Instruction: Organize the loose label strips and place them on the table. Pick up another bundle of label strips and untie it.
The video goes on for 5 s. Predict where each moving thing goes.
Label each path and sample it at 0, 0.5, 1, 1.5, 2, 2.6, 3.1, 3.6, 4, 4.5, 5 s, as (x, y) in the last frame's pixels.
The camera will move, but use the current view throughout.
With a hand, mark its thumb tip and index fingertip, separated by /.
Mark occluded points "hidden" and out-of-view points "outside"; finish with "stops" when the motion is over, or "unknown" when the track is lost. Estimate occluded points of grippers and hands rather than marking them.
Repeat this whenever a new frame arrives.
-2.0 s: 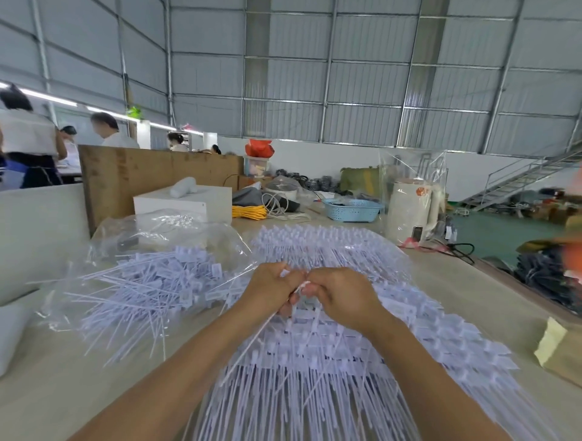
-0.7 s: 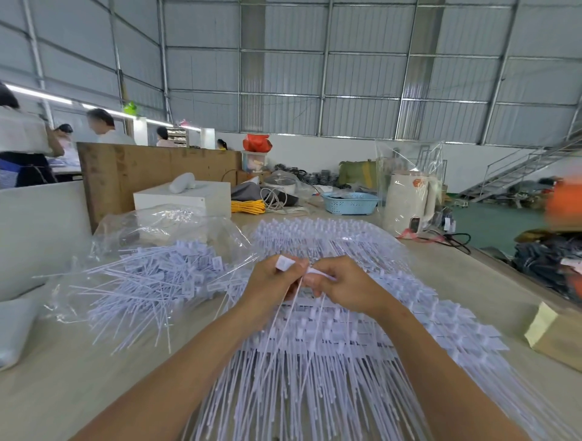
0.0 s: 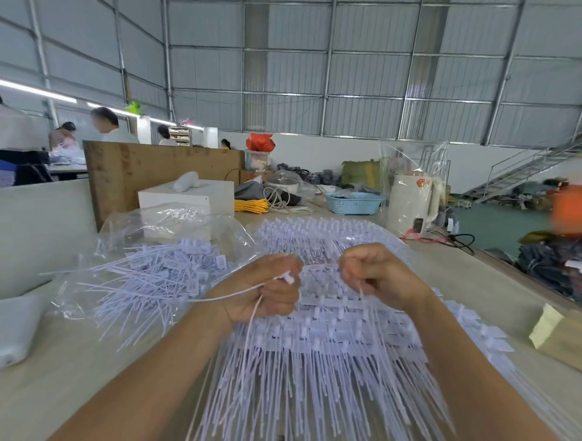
short white label strip: (356, 280) (336, 276) (337, 279) (331, 277) (334, 283) (324, 268) (352, 262) (328, 276) (326, 277) (319, 287) (331, 280)
small bunch of white label ties: (284, 278) (292, 264) (207, 226) hidden hidden hidden hidden hidden hidden hidden hidden
left hand: (307, 259)/(302, 273) (297, 250)/(308, 256) (206, 236)/(208, 239) (187, 259)/(181, 230) (345, 264)/(329, 276) (326, 250)/(321, 266) (297, 256)/(292, 270) (328, 242)/(331, 271) (327, 262)/(325, 271) (329, 271)/(325, 286) (326, 228)/(338, 255)
right hand: (333, 272)/(349, 282) (322, 254)/(312, 263) (323, 262)/(310, 271) (318, 264)/(316, 282) (324, 281)/(325, 268) (320, 269)/(323, 283) (346, 257)/(353, 273) (325, 280)/(322, 268) (328, 279)/(330, 284) (325, 285)/(329, 294) (319, 262)/(315, 268)

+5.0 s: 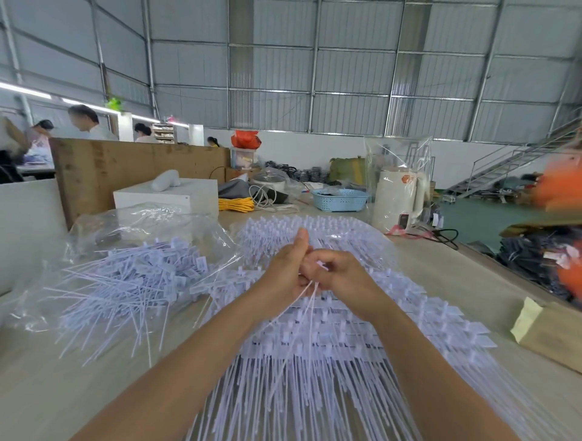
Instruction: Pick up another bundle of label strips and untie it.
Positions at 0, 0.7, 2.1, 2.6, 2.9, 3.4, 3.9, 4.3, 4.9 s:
short white label strip: (313, 280) (334, 254) hidden hidden hidden hidden hidden hidden hidden
left hand: (307, 226)/(320, 255) (328, 272)/(329, 277) (267, 257)/(261, 267) (256, 267)/(231, 279) (258, 273)/(230, 286) (271, 287)/(251, 296) (250, 279)/(218, 264) (236, 266)/(215, 269) (281, 293)/(279, 286)
right hand: (301, 262)/(296, 269) (333, 236)/(335, 226) (325, 294)/(318, 294) (324, 290)/(317, 294) (323, 292)/(324, 283) (352, 355)/(344, 300) (305, 287)/(300, 268) (244, 337)/(263, 281) (367, 376)/(351, 302)

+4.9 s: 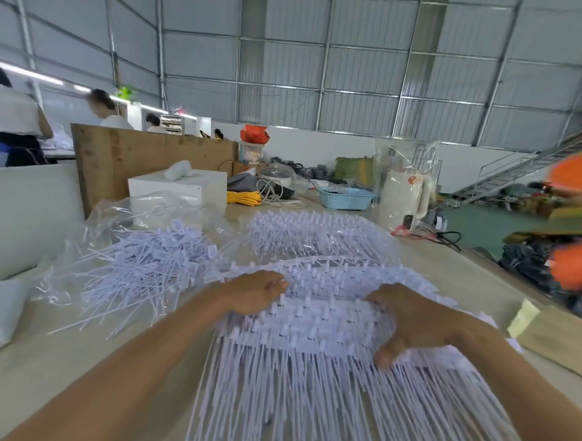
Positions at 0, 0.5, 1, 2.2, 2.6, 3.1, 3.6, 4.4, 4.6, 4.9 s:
bundle of white label strips: (346, 336) (379, 350) (474, 261) (336, 206) (291, 178) (273, 259) (324, 259) (329, 309) (325, 314) (318, 305)
left hand: (290, 282)/(288, 276) (292, 269)/(291, 271) (287, 290)/(287, 278) (366, 180)/(366, 197) (279, 160)/(284, 154) (306, 229)/(322, 233) (337, 256)/(338, 258) (300, 328)/(296, 313) (307, 320)/(306, 305) (296, 297)/(291, 284)
right hand: (370, 362)/(357, 294) (400, 369)/(396, 333) (524, 296)/(488, 250) (372, 231)/(359, 222) (400, 357)/(370, 349) (410, 329)/(383, 314) (441, 278)/(428, 259) (365, 289)/(361, 281) (319, 314)/(320, 297) (338, 284)/(346, 276)

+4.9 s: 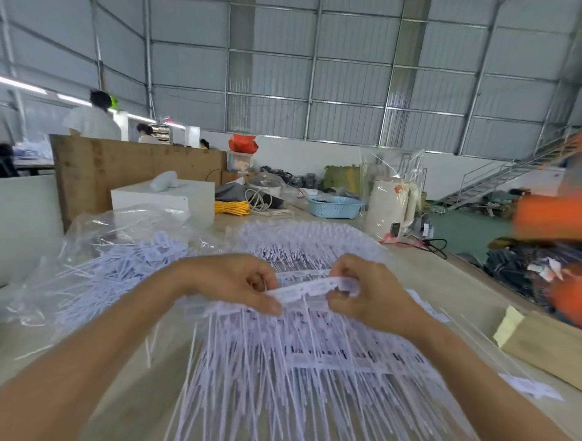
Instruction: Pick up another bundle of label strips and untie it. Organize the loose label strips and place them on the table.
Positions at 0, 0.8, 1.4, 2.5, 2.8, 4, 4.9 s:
long white label strip: (341, 286) (373, 292) (375, 305) (362, 295) (369, 295) (410, 275) (376, 299)
small bunch of white label ties: hidden hidden hidden hidden hidden (250, 257) (270, 272)
left hand: (282, 311)/(277, 298) (276, 278)/(282, 274) (290, 264)/(282, 285) (278, 249)/(293, 265) (284, 262)/(290, 274) (258, 240)/(266, 251) (294, 261)/(293, 277)
right hand: (324, 296)/(332, 288) (323, 277)/(308, 271) (286, 278)/(287, 295) (287, 272)/(267, 249) (283, 278)/(288, 262) (349, 229)/(350, 242) (292, 283)/(302, 297)

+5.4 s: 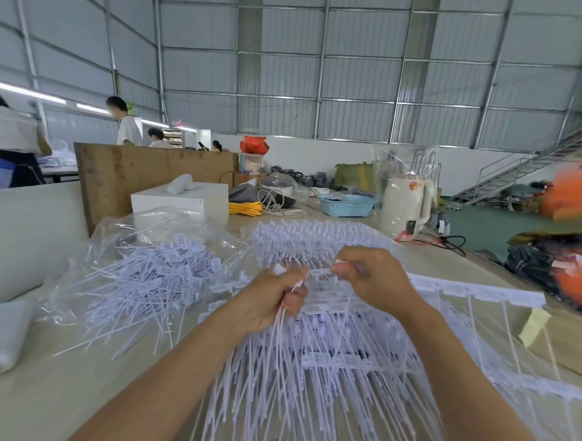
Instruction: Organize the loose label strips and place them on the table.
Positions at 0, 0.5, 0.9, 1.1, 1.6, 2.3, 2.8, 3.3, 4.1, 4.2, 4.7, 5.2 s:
long white label strip: (432, 284) (405, 293) (401, 295) (402, 295) (399, 291) (387, 281) (398, 211) (370, 299) (407, 294) (409, 291) (384, 295) (385, 298)
small bunch of white label ties: (284, 277) (194, 231) hidden hidden hidden hidden hidden hidden hidden hidden hidden hidden
small bunch of white label ties: hidden hidden hidden hidden hidden hidden hidden hidden (272, 265) (288, 263) (297, 275) (299, 272)
left hand: (311, 271)/(300, 277) (205, 235)/(211, 225) (173, 242)/(164, 234) (158, 250)/(141, 231) (312, 233)/(282, 260) (318, 265)/(315, 280) (300, 243)/(341, 289) (307, 265)/(312, 285) (296, 237)/(290, 261) (294, 240)/(304, 260) (317, 269)/(316, 285) (319, 266)/(321, 288)
right hand: (330, 263)/(336, 272) (322, 272)/(332, 287) (312, 278)/(318, 286) (312, 278)/(317, 285) (308, 278)/(319, 277) (319, 281)/(329, 280) (353, 199)/(360, 200) (314, 289)/(318, 296) (335, 262)/(336, 269) (339, 253)/(337, 260) (316, 281)/(314, 261) (315, 287)/(314, 297)

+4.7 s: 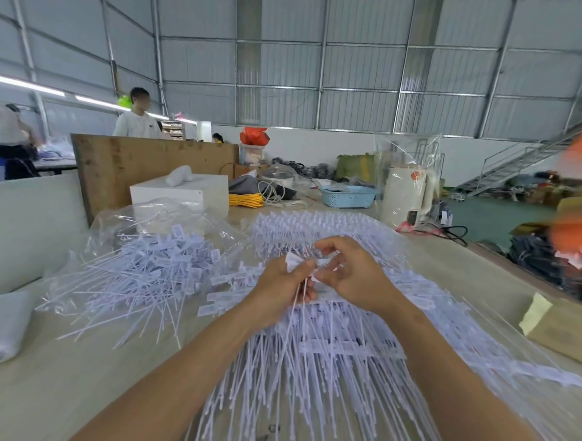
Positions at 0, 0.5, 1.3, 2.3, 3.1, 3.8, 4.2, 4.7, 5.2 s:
long white label strip: (382, 284) (383, 287) (384, 276) (368, 275) (350, 280) (375, 260) (348, 272) (339, 269) (329, 274)
small bunch of white label ties: (295, 265) (297, 262) (191, 227) hidden hidden hidden hidden hidden hidden
left hand: (315, 259)/(314, 274) (317, 256)/(319, 278) (187, 238)/(197, 224) (304, 225)/(282, 249) (323, 264)/(320, 279) (299, 244)/(301, 253) (335, 258)/(336, 273) (319, 257)/(323, 266) (319, 264)/(315, 273)
right hand: (314, 271)/(312, 251) (313, 277)/(312, 287) (325, 268)/(339, 285) (313, 267)/(320, 276) (325, 281)/(325, 291) (345, 259)/(350, 267) (321, 270)/(310, 247) (320, 270)/(326, 282) (318, 277)/(314, 277)

